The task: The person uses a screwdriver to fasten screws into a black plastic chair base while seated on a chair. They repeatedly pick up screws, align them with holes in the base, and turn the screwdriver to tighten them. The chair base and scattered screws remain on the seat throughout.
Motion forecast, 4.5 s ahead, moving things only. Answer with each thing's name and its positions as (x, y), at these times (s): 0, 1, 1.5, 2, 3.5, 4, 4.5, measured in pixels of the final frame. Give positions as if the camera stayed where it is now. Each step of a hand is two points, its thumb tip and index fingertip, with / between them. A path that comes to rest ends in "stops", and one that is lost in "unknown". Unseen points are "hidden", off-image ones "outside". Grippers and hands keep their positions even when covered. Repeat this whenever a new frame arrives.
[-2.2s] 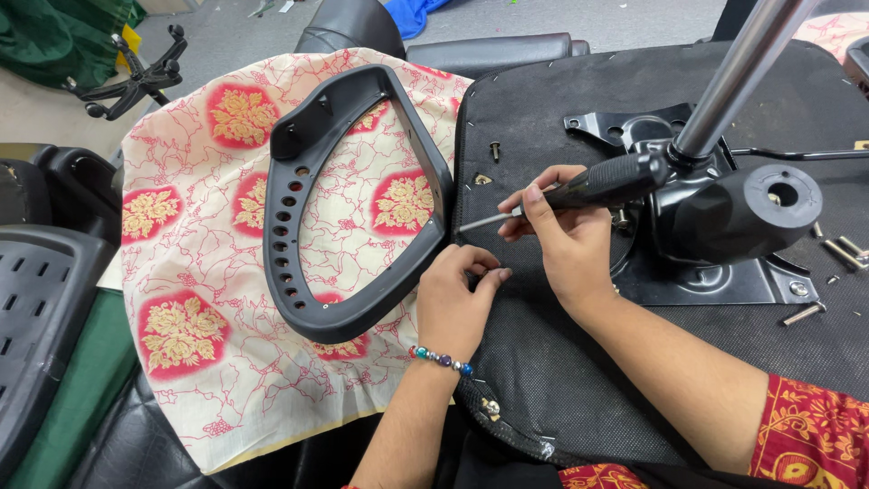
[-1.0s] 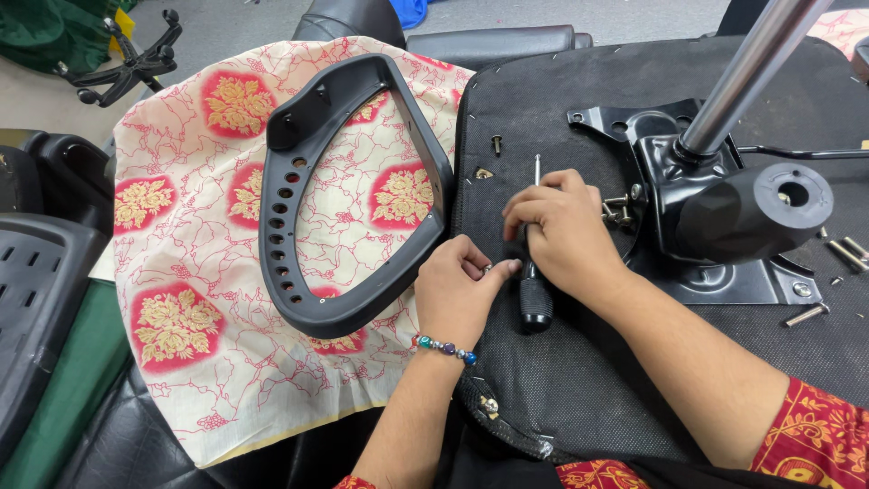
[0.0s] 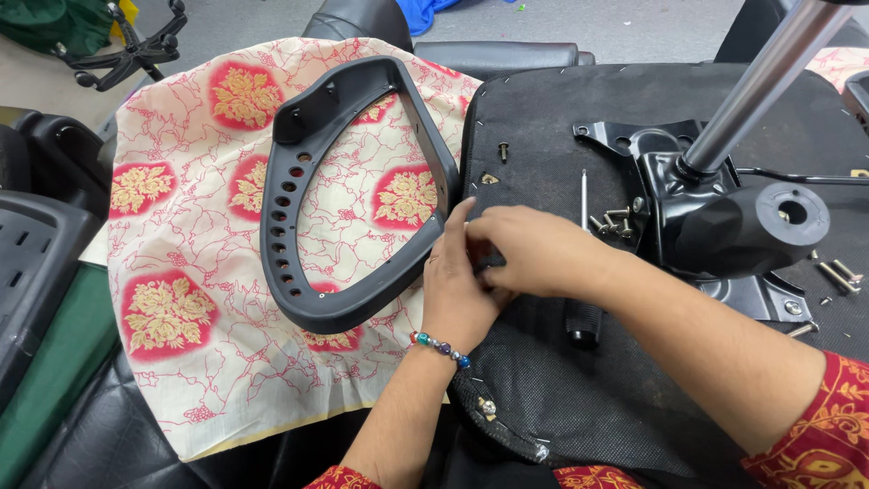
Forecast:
left hand: (515, 282)/(468, 203) (519, 279)/(453, 194) (517, 279)/(450, 193) (518, 277)/(451, 193) (507, 270)/(451, 193) (509, 277)/(450, 199) (503, 270)/(466, 216)
right hand: (487, 282)/(469, 252) (489, 270)/(507, 257) (486, 269)/(502, 259) (496, 270)/(497, 255) (488, 277)/(508, 264) (483, 268)/(501, 255) (491, 273)/(485, 267)

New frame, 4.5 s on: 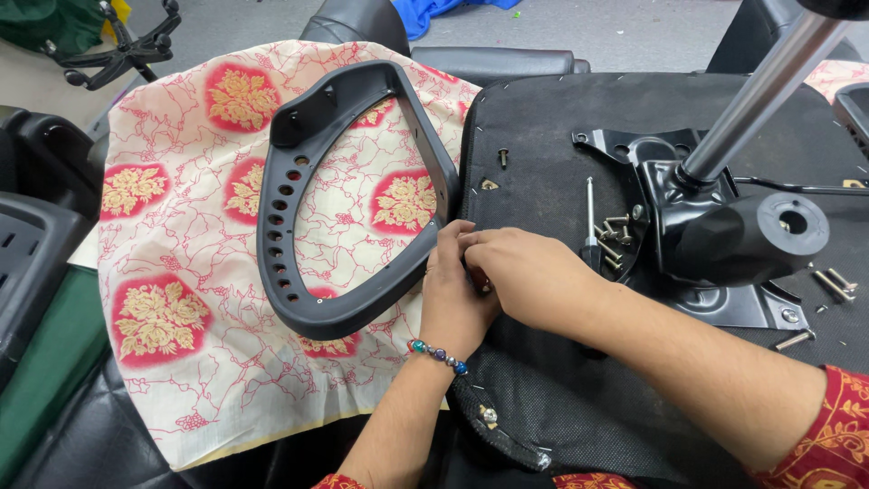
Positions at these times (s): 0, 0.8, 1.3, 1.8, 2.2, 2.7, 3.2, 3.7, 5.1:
left hand: (502, 279)/(466, 225) (498, 276)/(461, 220) (506, 279)/(461, 217) (488, 283)/(477, 271) (489, 284)/(478, 274) (489, 280)/(474, 277) (487, 287)/(476, 270) (492, 283)/(474, 273) (482, 277)/(473, 275)
right hand: (491, 282)/(485, 276) (487, 280)/(504, 269) (492, 277)/(481, 273) (477, 273)/(482, 257) (484, 278)/(493, 273) (476, 279)/(498, 271) (483, 284)/(471, 274) (485, 278)/(482, 276) (478, 277)/(497, 268)

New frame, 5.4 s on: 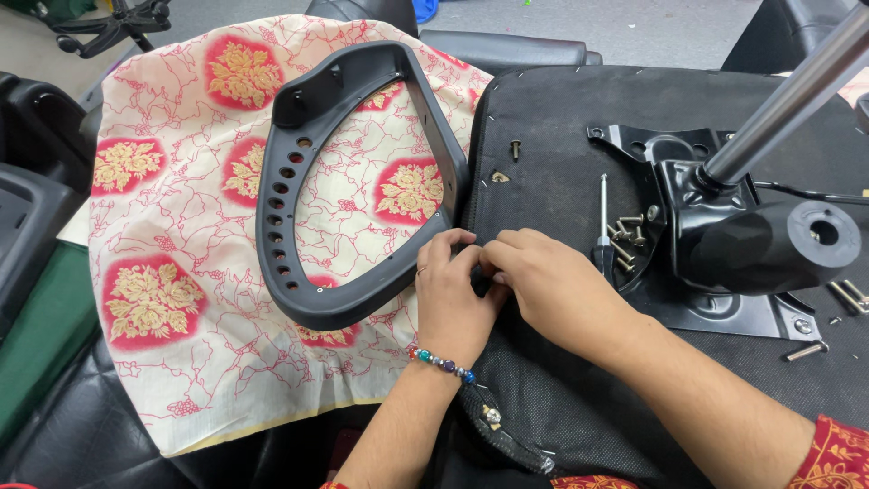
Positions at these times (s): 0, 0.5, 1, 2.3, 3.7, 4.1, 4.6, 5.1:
silver screw: hidden hidden hidden hidden (516, 288) (522, 278) (530, 266) (537, 254)
left hand: (502, 281)/(486, 268) (495, 281)/(486, 271) (500, 287)/(485, 271) (498, 286)/(491, 258) (528, 282)/(509, 290) (520, 265)/(514, 260) (540, 255)/(548, 252) (528, 328)/(529, 301)
right hand: (504, 279)/(489, 270) (490, 276)/(511, 266) (510, 290)/(489, 287) (498, 272)/(498, 266) (616, 252)/(580, 243) (613, 248)/(581, 239) (617, 255)/(582, 243) (606, 267)/(598, 240)

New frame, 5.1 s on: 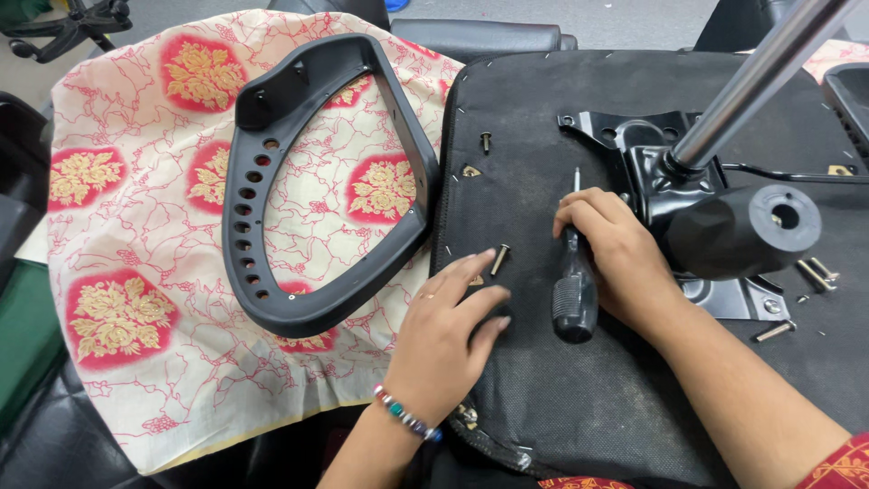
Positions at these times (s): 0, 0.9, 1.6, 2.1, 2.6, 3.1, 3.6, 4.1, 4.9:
black-handled screwdriver: (574, 258) (602, 354) (604, 344) (610, 334) (615, 319) (624, 319) (607, 316) (584, 350) (554, 347)
silver screw: (470, 414) hidden hidden hidden hidden hidden hidden hidden (506, 397)
left hand: (500, 326)/(499, 299) (479, 428)/(483, 407) (474, 409)/(472, 406) (477, 399)/(474, 387) (479, 398)/(474, 379) (485, 393)/(478, 372) (483, 390)/(481, 372) (488, 412)/(480, 372) (495, 409)/(490, 395)
right hand: (575, 257)/(564, 231) (525, 336)/(525, 314) (526, 316)/(533, 306) (530, 308)/(546, 290) (534, 304)/(544, 288) (541, 305)/(550, 292) (529, 308)/(537, 295) (523, 377)/(535, 338) (510, 390)/(512, 353)

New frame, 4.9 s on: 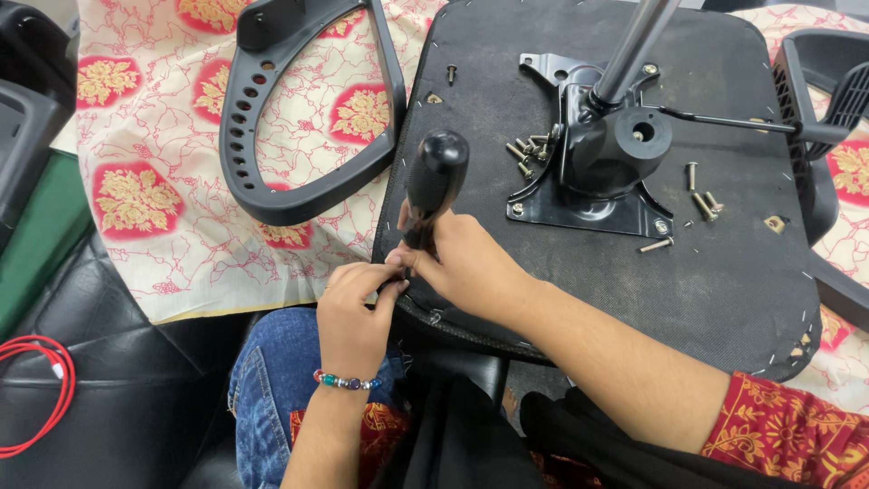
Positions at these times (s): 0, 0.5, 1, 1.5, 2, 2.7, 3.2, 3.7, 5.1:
black-handled screwdriver: (424, 215) (410, 223) (400, 222) (364, 252) (366, 251) (371, 228) (378, 225) (363, 237) (374, 242)
silver screw: (407, 273) (395, 284) (384, 294) (372, 305) (370, 305) hidden hidden hidden hidden
left hand: (399, 283)/(396, 271) (402, 285)/(395, 275) (395, 290)/(389, 275) (382, 301)/(384, 281) (392, 296)/(384, 279) (402, 293)/(391, 288) (401, 295)/(388, 287) (399, 301)/(392, 285) (399, 295)/(381, 294)
right hand: (398, 254)/(406, 230) (396, 257)/(412, 216) (376, 256)/(416, 198) (354, 275)/(383, 233) (355, 284)/(354, 235) (366, 254)/(350, 234) (383, 246)/(357, 239) (377, 247)/(356, 257) (394, 253)/(358, 237)

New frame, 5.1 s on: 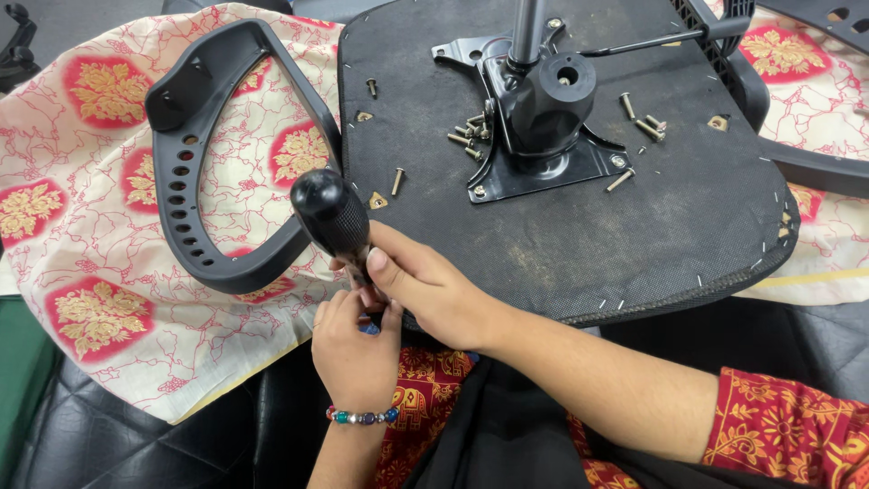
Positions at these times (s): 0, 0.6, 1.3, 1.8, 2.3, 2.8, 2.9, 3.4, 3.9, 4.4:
black-handled screwdriver: (352, 253) (354, 245) (356, 257) (397, 237) (398, 252) (397, 261) (390, 259) (365, 269) (365, 282) (366, 268)
left hand: (396, 301)/(378, 306) (397, 312)/(380, 303) (392, 312)/(384, 303) (385, 317)/(386, 303) (394, 315)/(385, 283) (389, 300)/(376, 278) (390, 298)/(375, 273) (392, 305)/(382, 265) (372, 297)/(366, 263) (389, 288)/(375, 263)
right hand: (374, 255)/(335, 256) (363, 260)/(341, 232) (360, 268)/(346, 250) (369, 265)/(365, 231) (386, 291)/(372, 242) (350, 291)/(376, 229) (350, 292)/(388, 223) (343, 299)/(346, 200) (352, 307)/(346, 248) (350, 299)/(345, 217)

